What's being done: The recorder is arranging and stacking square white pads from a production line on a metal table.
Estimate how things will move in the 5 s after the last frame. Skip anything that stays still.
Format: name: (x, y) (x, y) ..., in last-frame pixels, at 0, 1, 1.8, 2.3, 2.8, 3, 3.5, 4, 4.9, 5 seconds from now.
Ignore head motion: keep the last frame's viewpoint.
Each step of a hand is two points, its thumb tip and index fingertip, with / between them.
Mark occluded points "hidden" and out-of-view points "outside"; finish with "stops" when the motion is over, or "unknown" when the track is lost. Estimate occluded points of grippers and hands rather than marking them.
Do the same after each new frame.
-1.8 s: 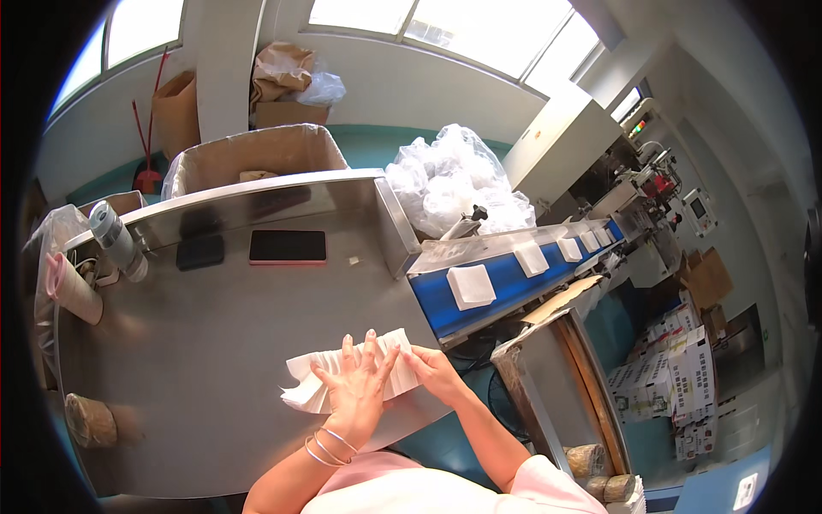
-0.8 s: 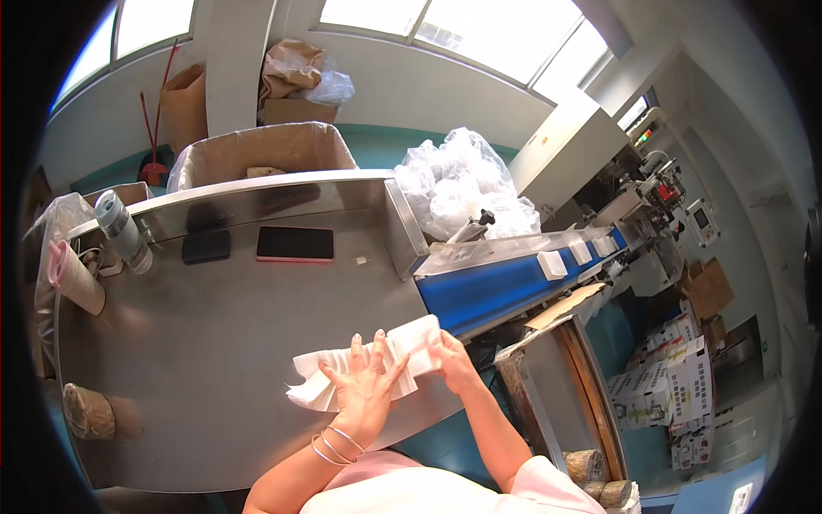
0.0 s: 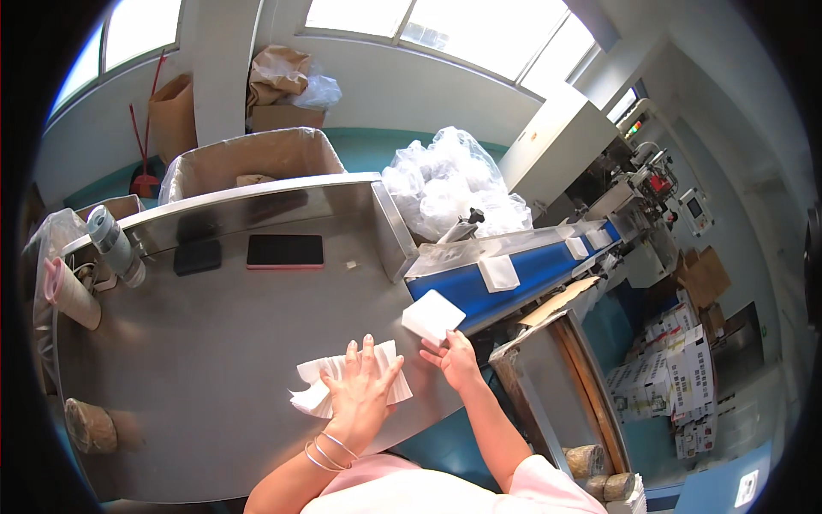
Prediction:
stack of square white pads: (351, 378) (369, 377) (369, 376) (372, 377) (377, 374) (378, 372) (375, 374) (380, 375) (382, 373) (386, 370)
small bundle of white pads: (433, 316) (556, 253) (556, 253) hidden hidden hidden hidden hidden hidden hidden
small bundle of white pads: hidden hidden (409, 368) (439, 320) (586, 243) stops
small bundle of white pads: hidden hidden hidden hidden hidden hidden hidden (431, 314) (518, 271) (518, 271)
left hand: (394, 408)/(404, 360) (402, 409)/(408, 359) (407, 403)/(403, 349) (407, 406)/(411, 358) (409, 404)/(411, 355) (409, 403)/(412, 355) (400, 416)/(370, 355) (401, 408)/(394, 359) (410, 427)/(384, 361) (408, 427)/(377, 358)
right hand: (447, 331)/(439, 325) (408, 365)/(399, 358) (404, 368)/(395, 359) (454, 332)/(446, 328) (411, 360)/(399, 349) (408, 365)/(401, 348) (392, 377)/(386, 357) (431, 340)/(425, 334) (395, 372)/(393, 347) (401, 373)/(398, 348)

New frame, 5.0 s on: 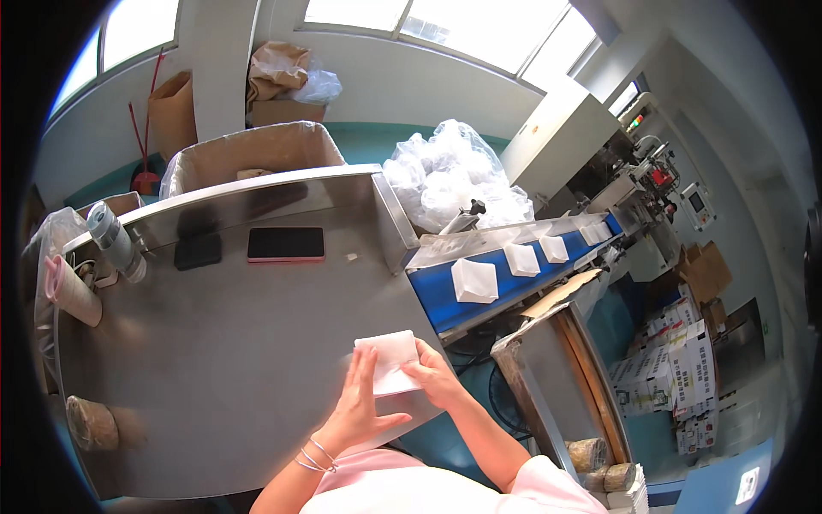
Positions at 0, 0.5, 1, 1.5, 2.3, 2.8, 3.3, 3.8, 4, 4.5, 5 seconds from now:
stack of square white pads: (388, 362) (385, 380) (372, 387) (369, 406) (364, 408) (362, 404) (364, 404) (369, 406) (375, 408) (369, 395) (382, 376)
left hand: (410, 420)/(378, 350) (359, 393)/(360, 361) (361, 409)/(396, 404) (357, 435)/(307, 366) (354, 441)/(319, 372) (354, 438)/(326, 376) (355, 442)/(337, 390) (331, 423)/(340, 389) (345, 426)/(348, 389) (344, 418)/(346, 386) (375, 390)/(360, 354)
right hand: (403, 365)/(400, 339) (411, 380)/(407, 332) (398, 384)/(402, 319) (396, 409)/(403, 335) (393, 395)/(378, 376) (391, 388)/(375, 375) (396, 389)/(389, 388) (409, 393)/(414, 396) (417, 389)/(427, 388) (393, 367)/(391, 315) (400, 376)/(415, 340)

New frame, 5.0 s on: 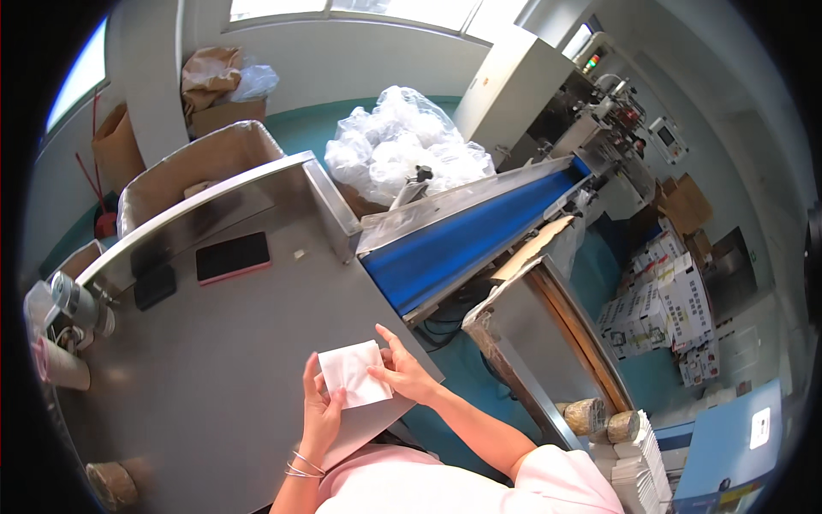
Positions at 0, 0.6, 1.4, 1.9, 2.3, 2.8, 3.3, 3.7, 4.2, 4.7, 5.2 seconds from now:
stack of square white pads: (355, 374) (395, 242) hidden hidden hidden hidden hidden hidden hidden hidden hidden
tape-wrapped cylindrical weight: (584, 416) (584, 416) (590, 414) (618, 457) (614, 442) (602, 444) (601, 444) (601, 447) stops
folded white pad: hidden (651, 462) (644, 475) (646, 478) (645, 475) (639, 475) (641, 474) (637, 478) (625, 492) stops
left hand: (349, 390)/(326, 356) (388, 253)/(382, 240) (579, 433)/(607, 414) (606, 475)/(629, 461) (605, 457)/(628, 446) (593, 452)/(620, 449) stops
right hand: (373, 370)/(382, 328) (506, 416)/(506, 396) (626, 483)/(628, 477) (626, 483)/(631, 484) (630, 490)/(640, 478) (626, 495)/(640, 482) (627, 494)/(643, 480) (629, 495)/(637, 487) (625, 508)/(627, 502) stops

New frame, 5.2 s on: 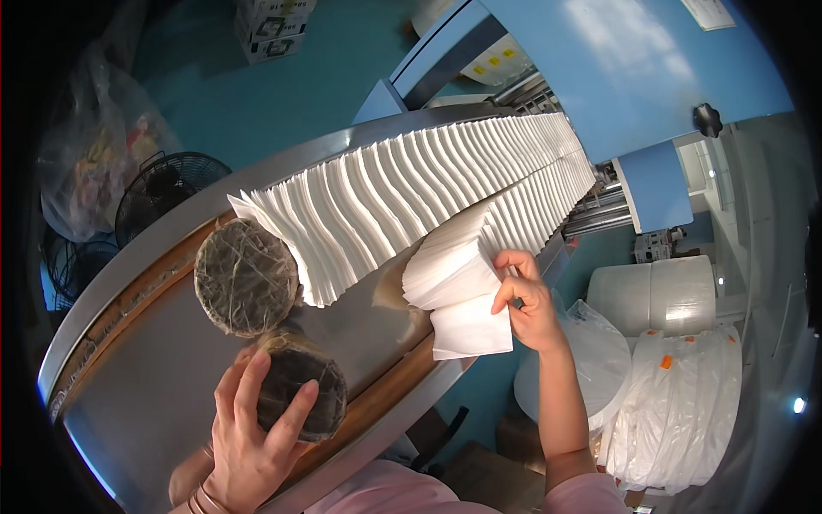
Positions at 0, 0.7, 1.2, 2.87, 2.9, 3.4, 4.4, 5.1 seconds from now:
tape-wrapped cylindrical weight: (301, 389) (301, 389) (313, 386) (338, 372) (337, 372) (341, 372) (413, 343) (480, 329)
folded white pad: (470, 324) (448, 282) (445, 281) (478, 327) (478, 327) (450, 289) (443, 281) hidden
left hand: (301, 436)/(314, 389) (302, 434)/(316, 385) (314, 427)/(328, 378) (336, 428)/(356, 373) (337, 428)/(356, 373) (340, 431)/(361, 370) (391, 373)/(418, 325) (531, 412)/(532, 394)
right hand: (506, 307)/(503, 310) (477, 302)/(472, 263) (476, 301)/(477, 257) (511, 312)/(509, 324) (510, 310)/(509, 323) (490, 293)/(477, 286) (456, 321)/(463, 274) (556, 426)/(556, 418)

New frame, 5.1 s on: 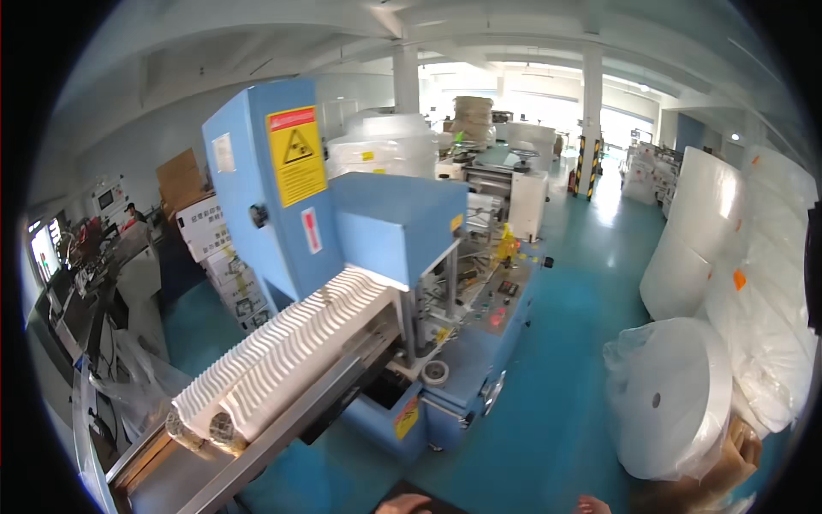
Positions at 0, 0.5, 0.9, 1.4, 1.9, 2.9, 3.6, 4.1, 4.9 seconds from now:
left hand: outside/(431, 500) (547, 461)/(547, 453) (574, 379)/(571, 377) (586, 329)/(578, 332) (571, 301)/(564, 307) (572, 254)/(567, 258) (571, 259)/(569, 265) (574, 257)/(573, 262) (578, 246)/(578, 252)
right hand: (578, 510)/(576, 500) (580, 412)/(575, 401) (630, 406)/(632, 404) (639, 359)/(640, 358) (594, 305)/(591, 306) (572, 237)/(571, 238) (539, 211)/(539, 207) (540, 211)/(537, 212) (535, 207)/(536, 209)

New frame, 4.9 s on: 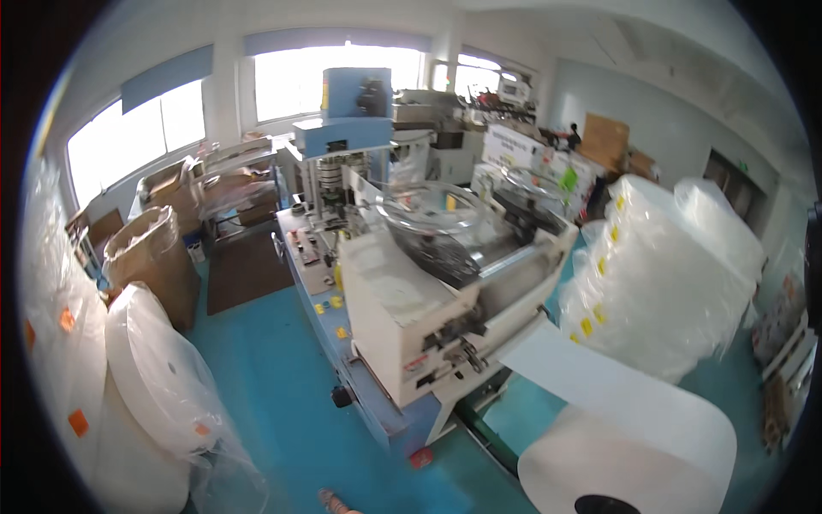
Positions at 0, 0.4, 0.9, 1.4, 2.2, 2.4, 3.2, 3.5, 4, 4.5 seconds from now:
black star adjustment knob: (336, 260) (336, 260) (336, 260) (341, 265) (340, 265) (343, 267) (338, 266) (340, 264) (345, 269) (348, 276)
left hand: outside (302, 512)/(301, 508) (262, 470)/(265, 474) (255, 409)/(260, 416) (245, 393)/(250, 402) (245, 389)/(249, 396) (273, 438)/(276, 445) (273, 453)/(277, 460) (266, 455)/(269, 462) (231, 359)/(233, 363)
right hand: outside (374, 480)/(371, 494) (310, 320)/(316, 320) (359, 262)/(360, 268) (357, 267)/(360, 271) (359, 270)/(363, 274) (355, 272)/(357, 276) (356, 265)/(358, 272) (361, 272)/(365, 278) (364, 283)/(367, 287)

